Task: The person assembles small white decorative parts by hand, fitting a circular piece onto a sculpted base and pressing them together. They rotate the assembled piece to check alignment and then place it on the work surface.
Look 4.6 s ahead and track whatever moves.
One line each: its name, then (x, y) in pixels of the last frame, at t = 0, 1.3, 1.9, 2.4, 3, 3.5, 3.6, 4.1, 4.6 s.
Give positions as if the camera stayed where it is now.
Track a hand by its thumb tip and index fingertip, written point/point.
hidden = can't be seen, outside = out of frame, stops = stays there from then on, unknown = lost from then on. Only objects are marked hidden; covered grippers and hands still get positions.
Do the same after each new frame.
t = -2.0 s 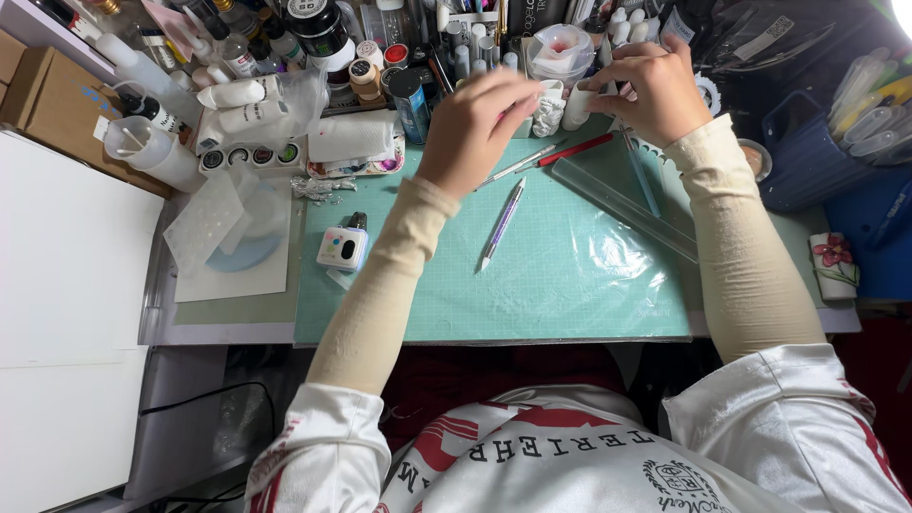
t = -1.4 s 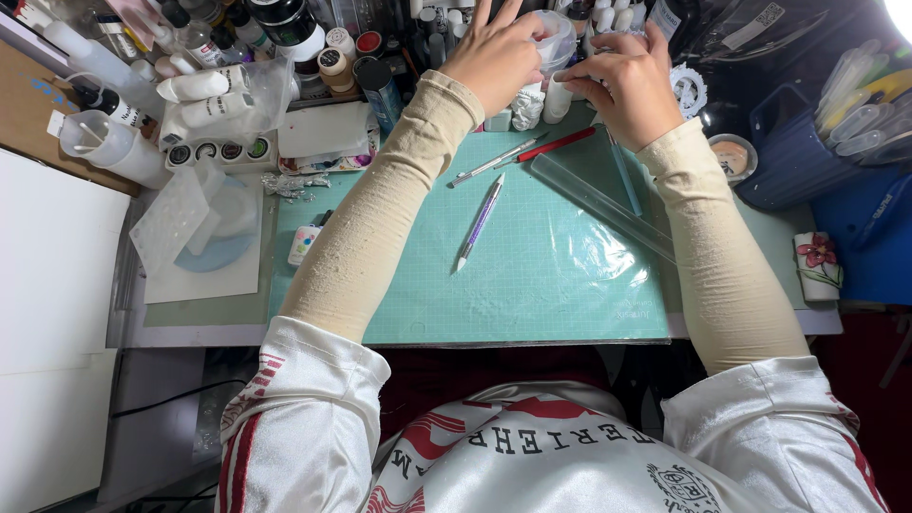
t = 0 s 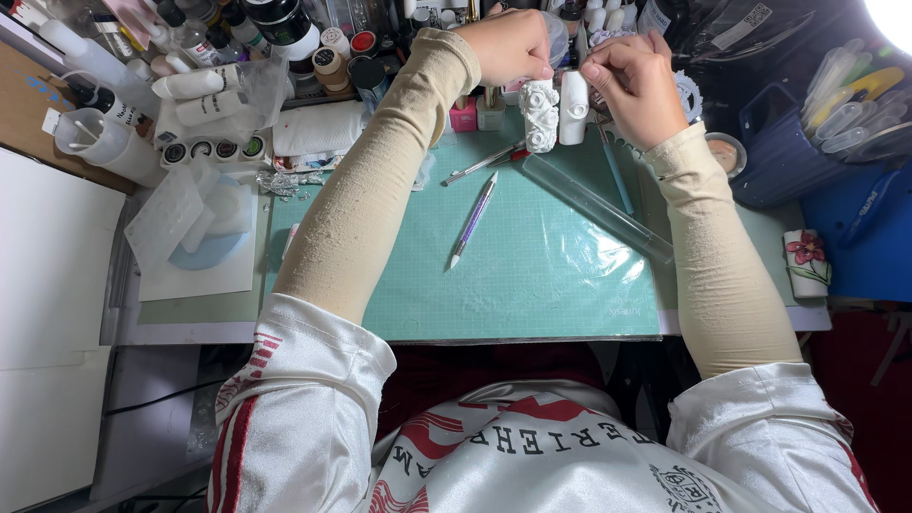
white sculpted rose-textured piece: (539, 115) (549, 98) (546, 106) stops
purple silicone-tip pen: (472, 221) (472, 221) (472, 221) (472, 221) (472, 221) (472, 221) (472, 221) (472, 221) (508, 212)
clear plastic tube: (598, 208) (598, 208) (598, 208) (598, 208) (598, 208) (598, 208) (598, 208) (598, 208) (630, 220)
left hand: (543, 76)/(515, 87) (560, 65)/(549, 55) (558, 81)/(550, 77) (556, 78)/(539, 69) (552, 80)/(538, 79) (559, 47)/(537, 41) (550, 36)/(516, 32) (514, 295)/(523, 255) (471, 243)/(473, 244)
right hand: (585, 70)/(592, 76) (592, 71)/(596, 68) (587, 84)/(595, 71) (577, 81)/(587, 72) (580, 78)/(588, 73) (599, 61)/(609, 55) (616, 48)/(633, 50) (527, 203)/(516, 155) (658, 244)/(653, 215)

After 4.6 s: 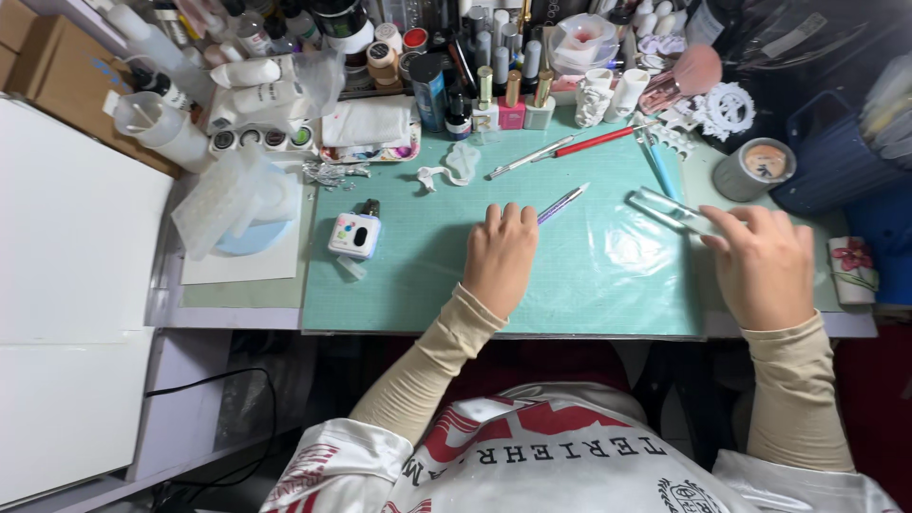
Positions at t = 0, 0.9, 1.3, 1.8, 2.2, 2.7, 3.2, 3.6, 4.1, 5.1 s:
purple silicone-tip pen: (559, 205) (611, 182) (641, 172) (658, 167) (682, 180) (680, 192) (692, 194) hidden hidden (688, 176)
red-handled brush: (594, 141) (623, 159) (650, 162) (661, 161) (680, 159) (678, 174) (681, 175) (683, 157) (670, 166) (646, 163)
thin silver metal tool: (529, 158) hidden hidden (647, 167) (648, 205) (649, 251) (660, 227) (645, 186) (631, 159) (639, 150)
clear plastic tube: (684, 218) (830, 274) stops
left hand: (518, 235)/(521, 236) (577, 191)/(574, 185) (597, 204)/(597, 200) (629, 222)/(627, 204) (665, 217)/(655, 172) (663, 204)/(664, 200) (663, 267)/(638, 250) (643, 233)/(625, 241) (635, 206)/(620, 208) (666, 240)/(654, 187)
right hand: (709, 245)/(706, 215) (673, 176)/(690, 164) (682, 168)/(705, 169) (700, 158)/(722, 163) (717, 153)/(723, 148) (669, 224)/(691, 210) (691, 208)/(702, 192) (667, 184)/(676, 157) (662, 193)/(672, 161) (677, 189)/(698, 170)

